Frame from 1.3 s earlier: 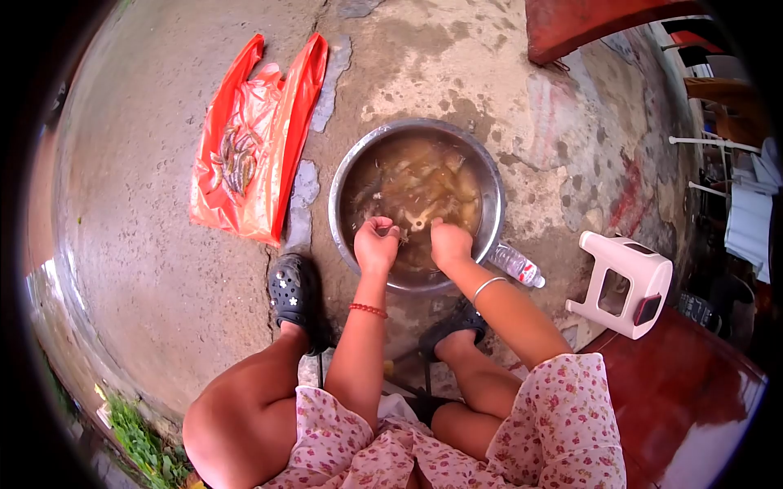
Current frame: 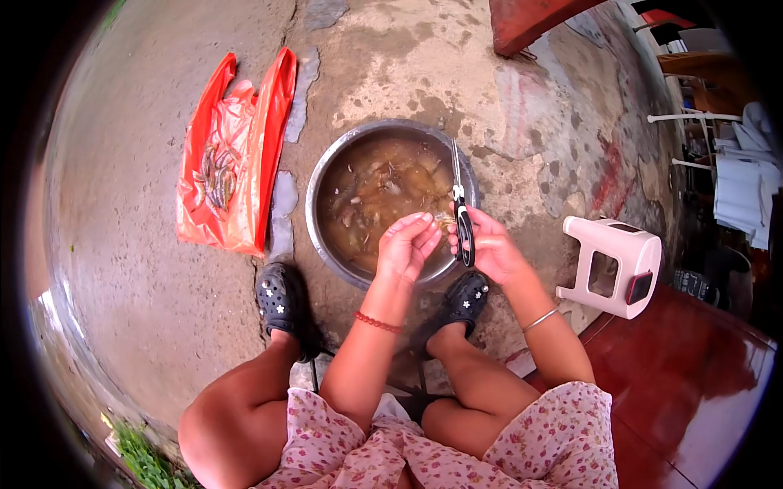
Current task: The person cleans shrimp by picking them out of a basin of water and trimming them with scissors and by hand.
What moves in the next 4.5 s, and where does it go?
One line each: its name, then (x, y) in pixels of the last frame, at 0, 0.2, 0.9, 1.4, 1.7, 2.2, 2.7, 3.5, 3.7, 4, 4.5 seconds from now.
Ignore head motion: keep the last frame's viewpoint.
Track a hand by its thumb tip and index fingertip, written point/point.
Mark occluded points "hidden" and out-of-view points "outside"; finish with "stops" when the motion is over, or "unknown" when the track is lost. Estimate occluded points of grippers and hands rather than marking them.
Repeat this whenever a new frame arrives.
black and white scissors: (460, 203) (469, 201) (463, 195) (462, 189) (434, 239) (439, 244) stops
small raw shrimp: (443, 221) (447, 231) (448, 234) (427, 216) (400, 201) (394, 196) (398, 197) (393, 195) stops
left hand: (425, 219)/(423, 214) (438, 228)/(438, 221) (442, 236)/(443, 228) (426, 216)/(437, 221) (402, 207)/(410, 201) (393, 205)/(401, 206) (394, 205)/(406, 198) (390, 198)/(395, 196) (394, 202)/(398, 204) (394, 206)/(396, 207) (392, 203)/(394, 215)
right hand: (466, 241)/(452, 207) (456, 227)/(460, 202) (456, 221)/(467, 196) (449, 209)/(462, 193) (425, 266)/(442, 240) (439, 270)/(453, 248) (441, 272)/(452, 258) (446, 268)/(452, 254) (448, 267)/(453, 252) (448, 269)/(458, 261) (442, 273)/(455, 258)

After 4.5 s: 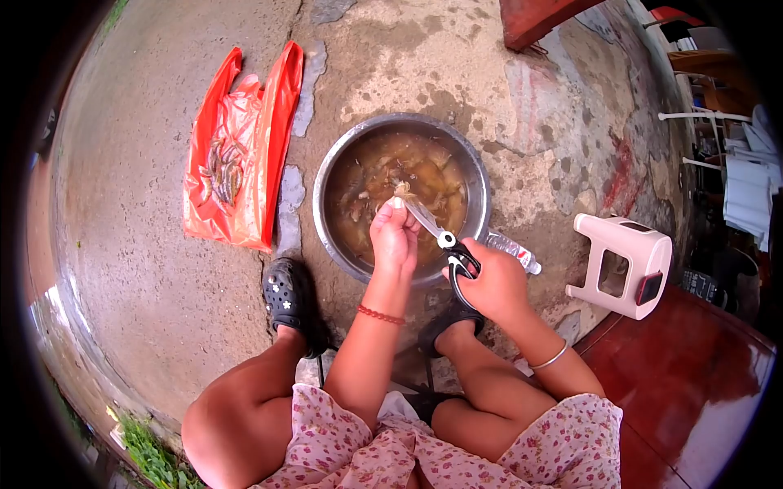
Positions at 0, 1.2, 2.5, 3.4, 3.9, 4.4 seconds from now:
black and white scissors: (449, 243) (450, 241) (452, 235) (456, 232) (453, 237) (464, 232)
small raw shrimp: (401, 196) (404, 193) (415, 195) (416, 197) (414, 195) (388, 211)
left hand: (401, 199)/(403, 211) (407, 198)/(413, 199) (416, 201)/(418, 199) (415, 203)/(415, 204) (412, 202)/(413, 203) (385, 214)/(381, 213)

